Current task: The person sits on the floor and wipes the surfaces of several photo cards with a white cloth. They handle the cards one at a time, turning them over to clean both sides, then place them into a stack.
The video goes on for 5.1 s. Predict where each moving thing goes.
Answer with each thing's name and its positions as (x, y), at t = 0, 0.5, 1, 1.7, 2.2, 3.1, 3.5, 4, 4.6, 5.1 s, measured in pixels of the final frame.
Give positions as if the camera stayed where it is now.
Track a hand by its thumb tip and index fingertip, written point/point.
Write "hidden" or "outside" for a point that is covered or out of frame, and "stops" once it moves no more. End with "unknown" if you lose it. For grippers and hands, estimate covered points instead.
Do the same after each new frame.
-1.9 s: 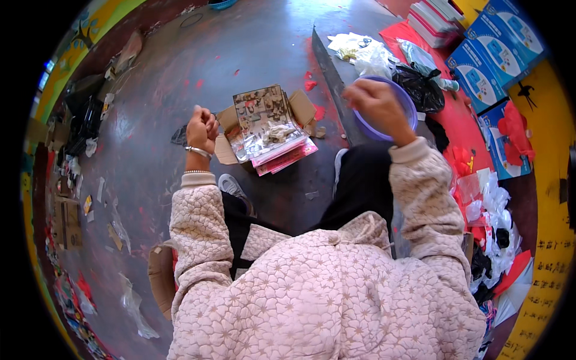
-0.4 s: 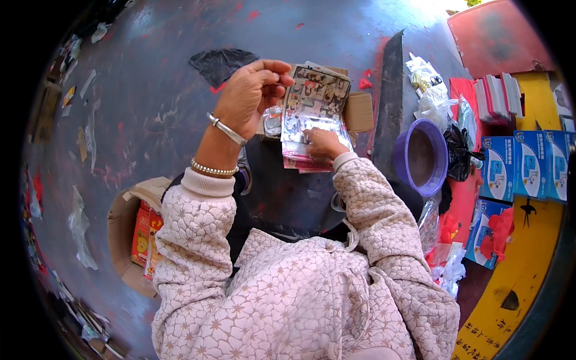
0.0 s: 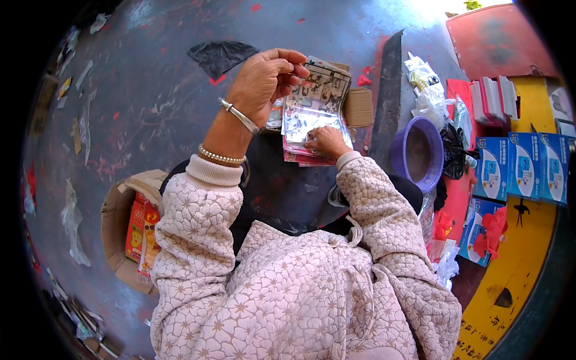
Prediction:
plastic-sleeved photo collage sheet: (315, 106) (334, 99) (329, 58) (317, 41) (356, 96) (340, 66) (334, 51) (328, 65) (349, 56) (377, 95)
white cloth: (312, 138) (360, 122) (387, 116) (405, 138) (419, 92) (419, 128) (454, 127) (415, 127) (428, 138) (445, 155)
left hand: (290, 65)/(302, 60) (292, 64)/(304, 59) (305, 50)/(331, 75) (283, 46)/(298, 40) (333, 83)/(344, 81) (303, 50)/(327, 50) (292, 46)/(317, 42) (311, 51)/(332, 50) (308, 51)/(322, 51) (328, 57)/(341, 63)
right hand: (306, 145)/(314, 141) (363, 104)/(361, 106) (363, 110)/(363, 104) (392, 110)/(393, 117) (382, 96)/(385, 81) (409, 99)/(402, 98) (437, 105)/(430, 94) (398, 95)/(387, 90) (414, 100)/(393, 94) (414, 109)/(415, 99)

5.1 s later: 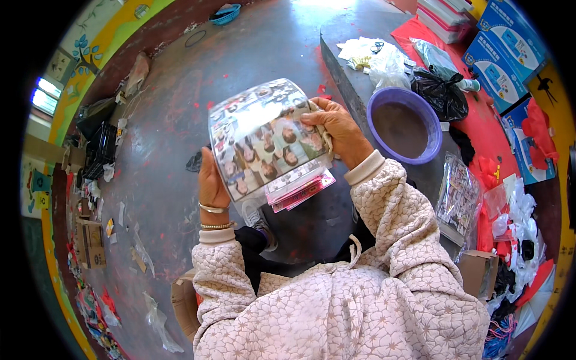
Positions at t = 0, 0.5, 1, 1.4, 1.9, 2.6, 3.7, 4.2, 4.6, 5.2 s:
plastic-sleeved photo collage sheet: (266, 135) (274, 145) (256, 135) (258, 137) (265, 133) (262, 134) (272, 142) (242, 149) (244, 143) (240, 143)
white cloth: (324, 139) (328, 138) (252, 164) (316, 138) (255, 157) (324, 129) (305, 152) (324, 110) (271, 154) (271, 167)
left hand: (207, 150)/(230, 136) (241, 167)/(255, 155) (226, 157)/(243, 147) (222, 159)/(244, 143) (228, 157)/(245, 150) (226, 158)/(238, 143) (249, 149)/(256, 140) (241, 150)/(256, 138) (228, 148)/(249, 139) (245, 149)/(266, 136)
right hand: (303, 115)/(300, 106) (301, 115)/(298, 109) (248, 184)/(240, 179) (317, 103)/(318, 102) (250, 175)/(241, 172) (322, 97)/(315, 103) (293, 121)/(294, 125) (329, 90)/(326, 88) (269, 178)/(250, 172) (271, 136)/(269, 131)

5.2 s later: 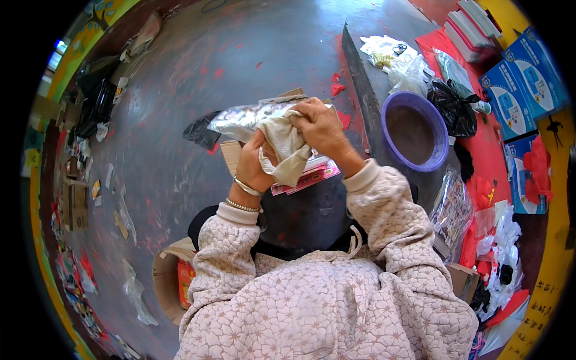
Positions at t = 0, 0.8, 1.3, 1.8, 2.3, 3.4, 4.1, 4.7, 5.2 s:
plastic-sleeved photo collage sheet: (256, 117) (246, 112) (257, 131) (293, 168) (294, 148) (292, 144) (297, 138) (298, 152) (301, 175)
white cloth: (285, 148) (297, 134) (271, 133) (300, 132) (337, 124) (356, 106) (336, 114) (339, 126) (308, 101)
left hand: (261, 125)/(286, 115) (226, 116)/(254, 102) (286, 161)/(294, 144) (271, 185)/(285, 179) (257, 131)/(270, 125) (242, 136)/(260, 113) (246, 150)/(252, 116) (295, 131)/(305, 117) (300, 151)/(308, 128)
right hand: (292, 115)/(289, 110) (312, 145)/(297, 133) (276, 142)/(274, 134) (295, 123)/(287, 104) (325, 98)/(327, 97) (352, 73)/(339, 84) (325, 106)/(323, 97) (328, 104)/(327, 103) (312, 93)/(312, 89)

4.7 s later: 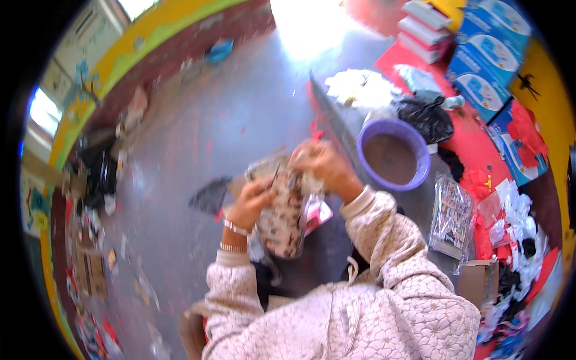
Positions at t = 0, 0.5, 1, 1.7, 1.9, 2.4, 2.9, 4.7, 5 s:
plastic-sleeved photo collage sheet: (282, 209) (289, 228) (290, 233) (291, 211) (298, 210) (286, 228) (299, 219) (268, 174) (284, 194)
white cloth: (311, 178) (281, 163) (289, 163) (297, 163) (262, 219) (314, 196) (268, 222) (325, 163) (336, 160)
left hand: (275, 192)/(282, 178) (283, 208)/(286, 186) (277, 209)/(281, 197) (264, 229)/(268, 223) (266, 235)/(270, 229) (266, 247)/(268, 242) (279, 250)/(274, 240) (232, 223)/(239, 212) (189, 207)/(227, 194)
right hand: (296, 162)/(296, 161) (282, 155)/(282, 151) (283, 150)/(282, 146) (295, 140)/(297, 147) (264, 221)/(263, 218) (312, 187)/(311, 184) (272, 226)/(268, 222) (306, 144)/(302, 141) (314, 146)/(306, 141)

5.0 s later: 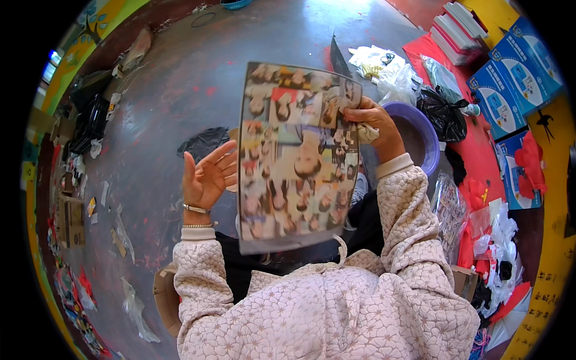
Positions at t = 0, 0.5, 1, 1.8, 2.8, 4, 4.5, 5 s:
plastic-sleeved photo collage sheet: (299, 155) (280, 174) (274, 174) (295, 205) (290, 215) (241, 114) (247, 112) (277, 150)
white cloth: (365, 132) (334, 143) (344, 117) (299, 137) (288, 167) (319, 144) (321, 152) (366, 147)
left hand: (185, 151)/(233, 142) (245, 160)/(250, 146) (246, 166)/(247, 156) (271, 193)/(272, 191) (274, 200)/(273, 196) (204, 135)/(198, 129) (206, 138)/(200, 128) (170, 167)/(209, 141)
right hand: (346, 111)/(337, 103) (307, 134)/(299, 132) (338, 91)/(334, 89) (297, 138)/(296, 136) (292, 172)/(287, 169) (336, 106)/(299, 117) (305, 122)/(298, 120) (343, 134)/(333, 132)

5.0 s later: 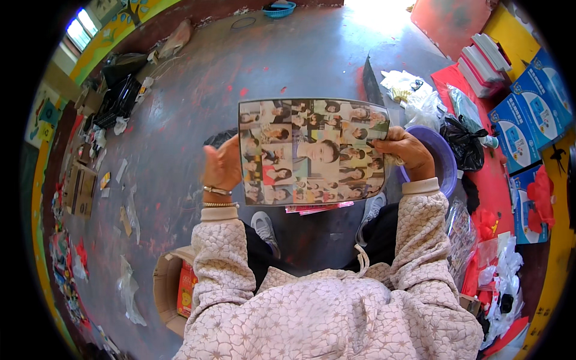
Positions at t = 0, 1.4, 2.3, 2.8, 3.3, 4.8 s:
plastic-sleeved photo collage sheet: (313, 151) (320, 155) (341, 156) (320, 164) (319, 166) (301, 132)
white cloth: (394, 158) hidden (307, 114) (395, 118) (385, 121) (404, 127)
left hand: (211, 147)/(251, 131) (262, 150)/(264, 139) (285, 150)/(288, 142) (262, 151)/(265, 135) (265, 153)/(269, 140) (245, 142)/(246, 131)
right hand: (375, 144)/(367, 142) (378, 123)/(369, 125) (313, 128)/(307, 112) (411, 101)/(391, 104) (377, 115)/(372, 107) (422, 108)/(407, 110)

